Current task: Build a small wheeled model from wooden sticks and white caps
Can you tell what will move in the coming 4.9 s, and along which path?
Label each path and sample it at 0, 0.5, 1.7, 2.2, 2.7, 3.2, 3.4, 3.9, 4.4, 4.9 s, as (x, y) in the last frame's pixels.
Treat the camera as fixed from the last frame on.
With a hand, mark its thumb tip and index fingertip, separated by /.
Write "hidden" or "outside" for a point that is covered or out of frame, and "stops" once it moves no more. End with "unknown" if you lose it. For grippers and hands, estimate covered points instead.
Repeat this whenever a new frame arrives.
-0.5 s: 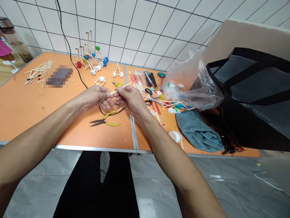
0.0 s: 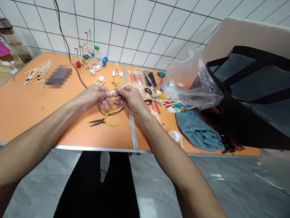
yellow-handled pliers: (103, 121) (103, 121) (102, 121) (115, 89) (108, 91) (115, 88) (115, 87) (115, 89) stops
long wooden stick: (120, 88) (120, 88) (111, 81) (107, 75) (108, 74) (109, 73) (110, 74) (114, 79) (114, 82) (114, 83)
short wooden stick piece: (111, 93) (111, 93) (104, 88) hidden hidden hidden hidden (106, 85) (107, 87) (107, 88)
left hand: (114, 96)/(110, 98) (114, 95)/(110, 97) (104, 88)/(104, 90) (103, 84)/(103, 85) (105, 83)/(104, 84) (104, 82)/(103, 84) (105, 83)/(104, 85) (108, 88)/(106, 91) (109, 90)/(106, 93) (110, 91)/(106, 93)
right hand: (110, 83)/(115, 91) (109, 84)/(116, 91) (104, 116)/(103, 121) (109, 94)/(116, 95) (108, 85)/(106, 96) (111, 90)/(110, 97) (109, 89)/(110, 96) (112, 93)/(112, 98) stops

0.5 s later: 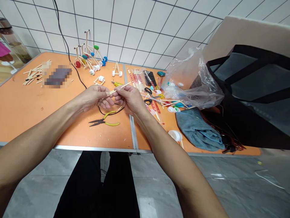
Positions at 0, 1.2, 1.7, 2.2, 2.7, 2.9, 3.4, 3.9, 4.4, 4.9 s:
yellow-handled pliers: (103, 121) (102, 121) (114, 89) (108, 91) (114, 88) (115, 87) (114, 88) stops
long wooden stick: (120, 88) (110, 81) (107, 74) (108, 74) (109, 73) (109, 73) (113, 79) (114, 81) stops
short wooden stick piece: (111, 93) (104, 88) hidden hidden hidden hidden (106, 85) (107, 87) stops
left hand: (113, 95)/(110, 97) (104, 88)/(103, 90) (103, 84)/(103, 85) (105, 82)/(104, 84) (104, 81)/(103, 84) (105, 83)/(104, 85) (108, 88)/(105, 90) (108, 90)/(106, 93) (109, 91)/(106, 93) (107, 90)/(107, 92)
right hand: (109, 83)/(115, 91) (104, 116)/(103, 121) (109, 93)/(116, 95) (108, 85)/(106, 96) (110, 90)/(110, 96) (109, 88)/(110, 96) (112, 92)/(112, 98) (113, 94)/(113, 99) stops

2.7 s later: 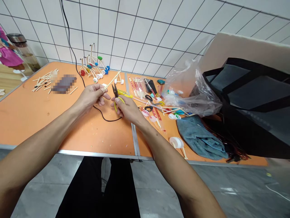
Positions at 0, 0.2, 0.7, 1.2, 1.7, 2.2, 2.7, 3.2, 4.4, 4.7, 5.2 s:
yellow-handled pliers: (116, 95) (117, 95) (116, 96) (116, 96) (116, 97) (115, 97) (116, 97) (117, 96) (100, 128) stops
long wooden stick: (111, 82) (112, 82) (116, 87) (116, 89) (116, 91) (116, 90) (117, 91) (118, 90) (110, 82) (118, 86) (124, 93)
short wooden stick piece: hidden hidden (109, 93) (109, 94) (109, 95) (109, 95) (110, 95) (110, 95) (103, 89) (109, 92) (113, 98)
left hand: (107, 89)/(106, 91) (108, 90)/(107, 92) (111, 95)/(108, 97) (111, 97)/(108, 99) (112, 98)/(109, 100) (109, 97)/(109, 99) (110, 98)/(109, 101) (111, 97)/(110, 100) (105, 89)/(104, 92) (111, 94)/(109, 97) (118, 100)/(111, 104)
right hand: (113, 97)/(112, 103) (111, 96)/(112, 102) (114, 99)/(113, 104) (114, 101)/(115, 105) (114, 101)/(115, 106) (115, 101)/(115, 105) (115, 100)/(114, 105) (113, 98)/(113, 103) (96, 138)/(101, 130) (117, 86)/(117, 92) (118, 83)/(121, 93)

